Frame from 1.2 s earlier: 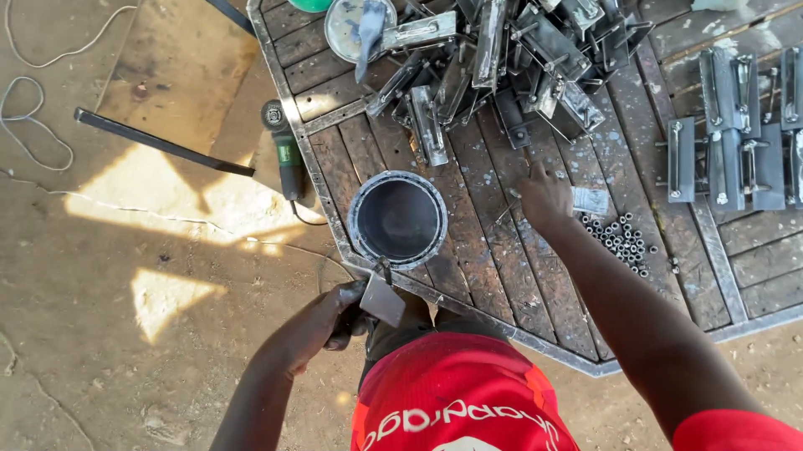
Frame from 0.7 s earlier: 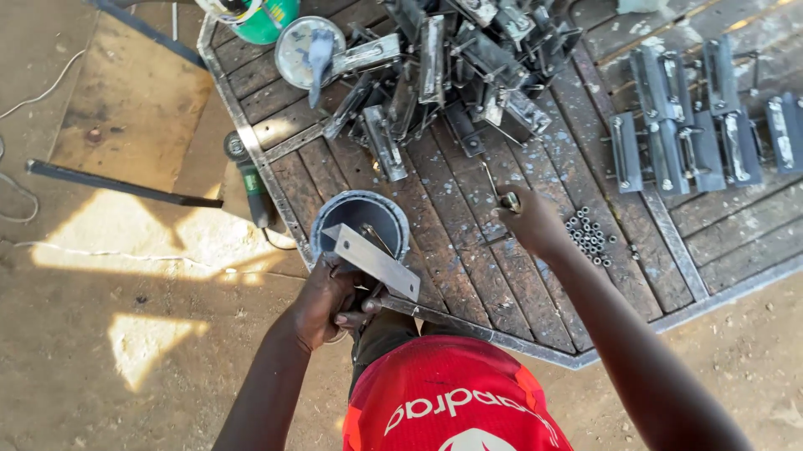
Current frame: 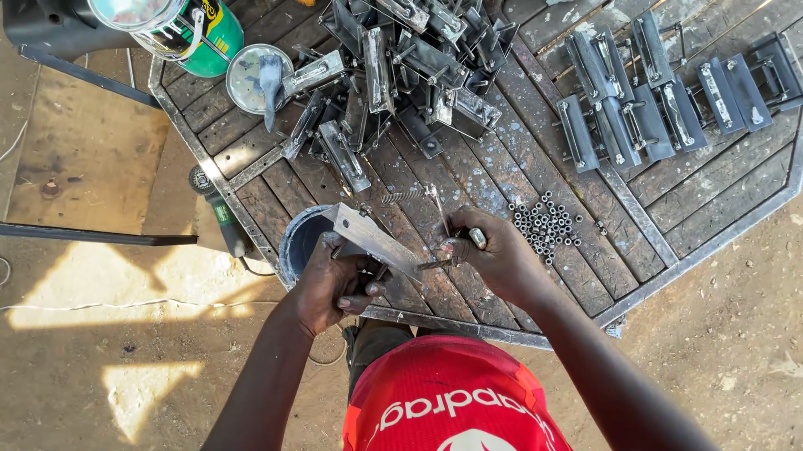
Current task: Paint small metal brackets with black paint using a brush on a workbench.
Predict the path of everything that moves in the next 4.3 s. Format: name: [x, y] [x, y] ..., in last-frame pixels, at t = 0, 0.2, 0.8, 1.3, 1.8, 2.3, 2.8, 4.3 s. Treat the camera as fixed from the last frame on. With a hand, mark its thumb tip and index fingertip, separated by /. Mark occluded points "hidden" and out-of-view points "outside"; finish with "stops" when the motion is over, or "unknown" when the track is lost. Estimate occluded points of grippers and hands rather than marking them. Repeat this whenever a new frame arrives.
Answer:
metal angle bracket with holes: [376, 242] [375, 245] [379, 245] [380, 245] [376, 250] [376, 256] [382, 252] [455, 254]
metal strip with two bolts: [442, 223] [438, 227] [413, 242] [406, 246] [402, 246] [398, 251] [393, 258] [470, 252]
small steel socket tool: [477, 237] [473, 240] [458, 262] [446, 272] [441, 274] [440, 273] [434, 278] [504, 241]
left hand: [349, 225]/[380, 266] [347, 219]/[382, 261] [356, 221]/[392, 257] [358, 218]/[394, 265] [358, 219]/[393, 265] [356, 221]/[396, 273] [367, 235]/[404, 259] [416, 234]/[459, 292]
right hand: [442, 242]/[440, 229] [438, 247]/[437, 232] [424, 263]/[427, 241] [419, 271]/[418, 251] [412, 269]/[403, 222] [411, 265]/[394, 231] [398, 271]/[387, 237] [467, 259]/[453, 237]

